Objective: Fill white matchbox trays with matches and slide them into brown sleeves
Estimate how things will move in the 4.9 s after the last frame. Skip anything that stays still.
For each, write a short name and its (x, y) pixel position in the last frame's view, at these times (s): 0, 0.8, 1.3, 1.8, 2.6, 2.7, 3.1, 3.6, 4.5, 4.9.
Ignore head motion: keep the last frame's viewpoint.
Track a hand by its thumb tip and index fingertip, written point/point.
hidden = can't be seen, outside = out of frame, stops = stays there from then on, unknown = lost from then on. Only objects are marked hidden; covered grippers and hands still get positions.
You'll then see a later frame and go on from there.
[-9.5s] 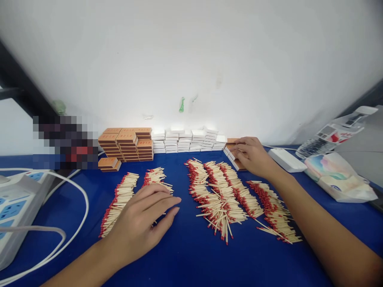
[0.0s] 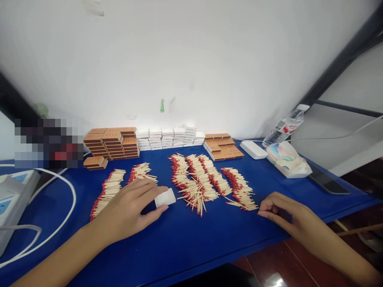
white matchbox tray: (165, 199) (166, 201) (165, 204) (169, 205) (174, 205) (173, 204) (174, 207) (173, 202) stops
red-tipped match: (257, 212) (253, 211) (253, 215) (248, 218) (199, 207) (183, 206) (173, 210) stops
left hand: (162, 204)/(168, 190) (164, 208)/(170, 193) (162, 215)/(161, 198) (162, 211)/(162, 202) (165, 213)/(166, 201) (165, 211)/(166, 200) (166, 213)/(168, 201) (165, 210)/(166, 199) stops
right hand: (261, 210)/(263, 213) (257, 209)/(258, 210) (259, 215)/(258, 213) (256, 217)/(258, 223) (208, 204)/(208, 208) (196, 201)/(196, 205) (183, 205)/(184, 210) (216, 205)/(206, 203) (233, 201)/(230, 200) (260, 212)/(259, 208)

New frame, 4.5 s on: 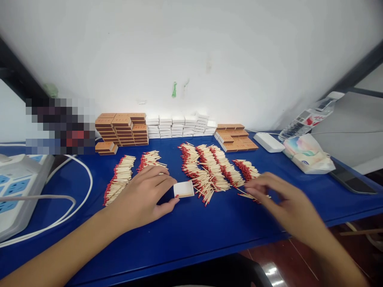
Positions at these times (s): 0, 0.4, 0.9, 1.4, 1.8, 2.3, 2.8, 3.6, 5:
red-tipped match: hidden (264, 202) (262, 206) (254, 212) (197, 198) (189, 199) (189, 198) (189, 199) hidden
red-tipped match: hidden hidden hidden hidden hidden hidden (251, 198) (227, 196) hidden
left hand: (176, 196)/(177, 185) (176, 193)/(177, 184) (177, 196)/(178, 186) (178, 198)/(179, 187) (181, 202)/(181, 189) stops
right hand: (248, 191)/(244, 191) (274, 204)/(272, 201) (273, 210)/(269, 206) (262, 212)/(260, 212) (209, 195)/(207, 197) (211, 195)/(205, 195) (256, 204)/(265, 205) (236, 199)/(236, 202) (253, 207)/(256, 209)

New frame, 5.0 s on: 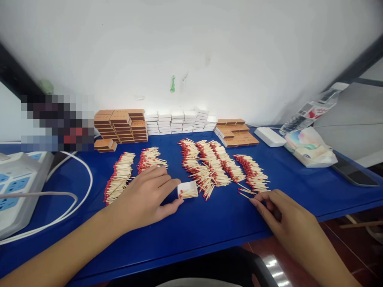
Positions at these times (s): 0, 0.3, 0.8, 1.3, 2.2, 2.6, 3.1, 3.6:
red-tipped match: (245, 196) (244, 193) (240, 194) (188, 191) hidden hidden hidden hidden
red-tipped match: hidden hidden hidden hidden (243, 190) (241, 187) (205, 189) (186, 190)
right hand: (254, 201)/(256, 203) (252, 196)/(250, 195) (247, 195)/(248, 198) (197, 187)/(197, 192) (245, 189)/(247, 194) (242, 186)/(244, 188) (211, 185)/(211, 189) (193, 189)/(191, 191)

